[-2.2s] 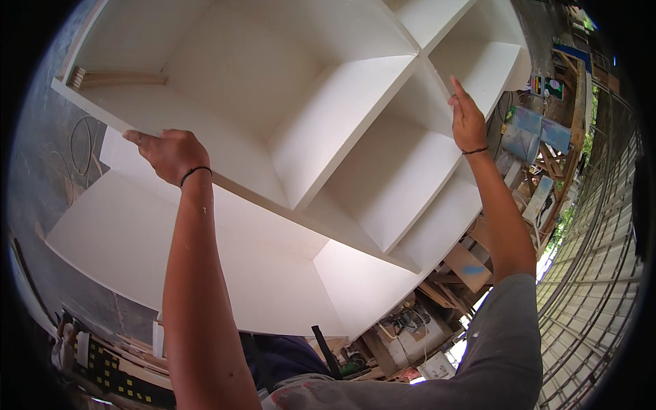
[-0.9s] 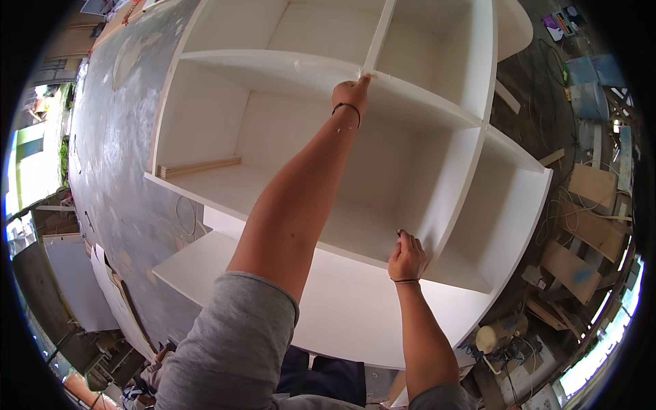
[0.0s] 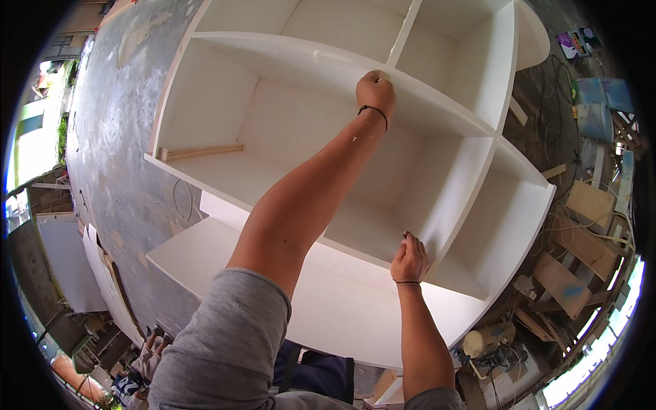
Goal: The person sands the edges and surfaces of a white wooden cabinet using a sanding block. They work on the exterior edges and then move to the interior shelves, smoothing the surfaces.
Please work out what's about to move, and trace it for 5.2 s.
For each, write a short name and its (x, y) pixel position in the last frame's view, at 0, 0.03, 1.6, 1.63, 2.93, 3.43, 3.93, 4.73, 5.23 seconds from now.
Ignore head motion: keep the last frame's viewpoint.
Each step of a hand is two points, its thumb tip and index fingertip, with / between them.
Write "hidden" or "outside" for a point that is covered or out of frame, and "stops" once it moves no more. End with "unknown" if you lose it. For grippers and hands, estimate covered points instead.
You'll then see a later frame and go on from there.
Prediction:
small metal scraper blade: (405, 235) (405, 235) (390, 60) (392, 63) (398, 41) (394, 70) (391, 66) (390, 67) (370, 51)
left hand: (384, 79)/(389, 77) (383, 77)/(387, 74) (257, 196)/(255, 208) stops
right hand: (406, 244)/(406, 233) (406, 244)/(406, 233) (393, 61)/(395, 58) (395, 62)/(397, 59) (406, 43)/(403, 35) (399, 57)/(398, 56) (398, 53)/(390, 54) (399, 54)/(392, 56) (383, 48)/(379, 49)

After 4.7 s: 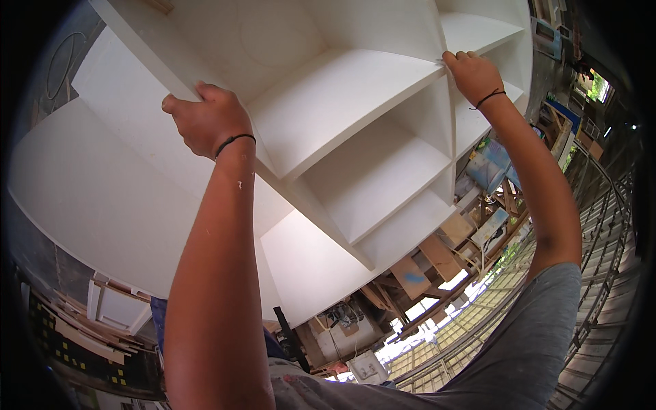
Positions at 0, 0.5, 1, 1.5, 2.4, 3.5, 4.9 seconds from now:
small metal scraper blade: (440, 63) (442, 39) (444, 47) (447, 55) (452, 65) (448, 69) (451, 43)
right hand: (458, 65)/(452, 59) (456, 51)/(451, 47) (457, 57)/(453, 53) (452, 56)/(458, 55) (459, 63)/(456, 60) (464, 77)/(455, 71) (456, 57)/(459, 56)

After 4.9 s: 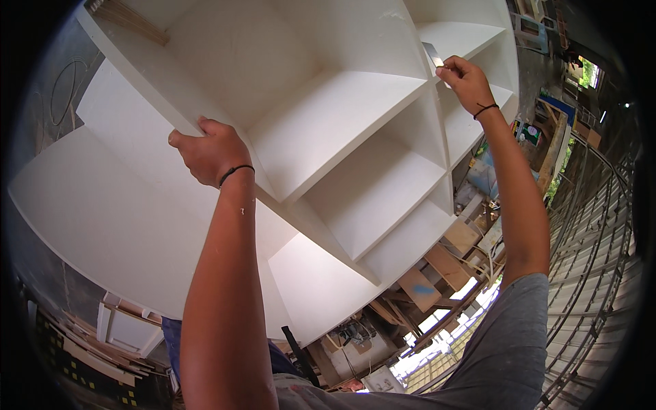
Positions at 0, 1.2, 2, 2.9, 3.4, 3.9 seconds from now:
small metal scraper blade: (434, 56) (405, 34) (410, 53) (396, 94) (371, 142) (347, 190)
left hand: (203, 120)/(183, 134) (201, 121)/(181, 135) (201, 119)/(181, 133) (204, 119)/(187, 129) (221, 115)/(186, 111) (154, 55)/(139, 38)
right hand: (439, 69)/(442, 68) (423, 37)/(410, 28) (434, 65)/(417, 54) (407, 100)/(396, 85) (295, 194)/(287, 180) (340, 193)/(347, 190)

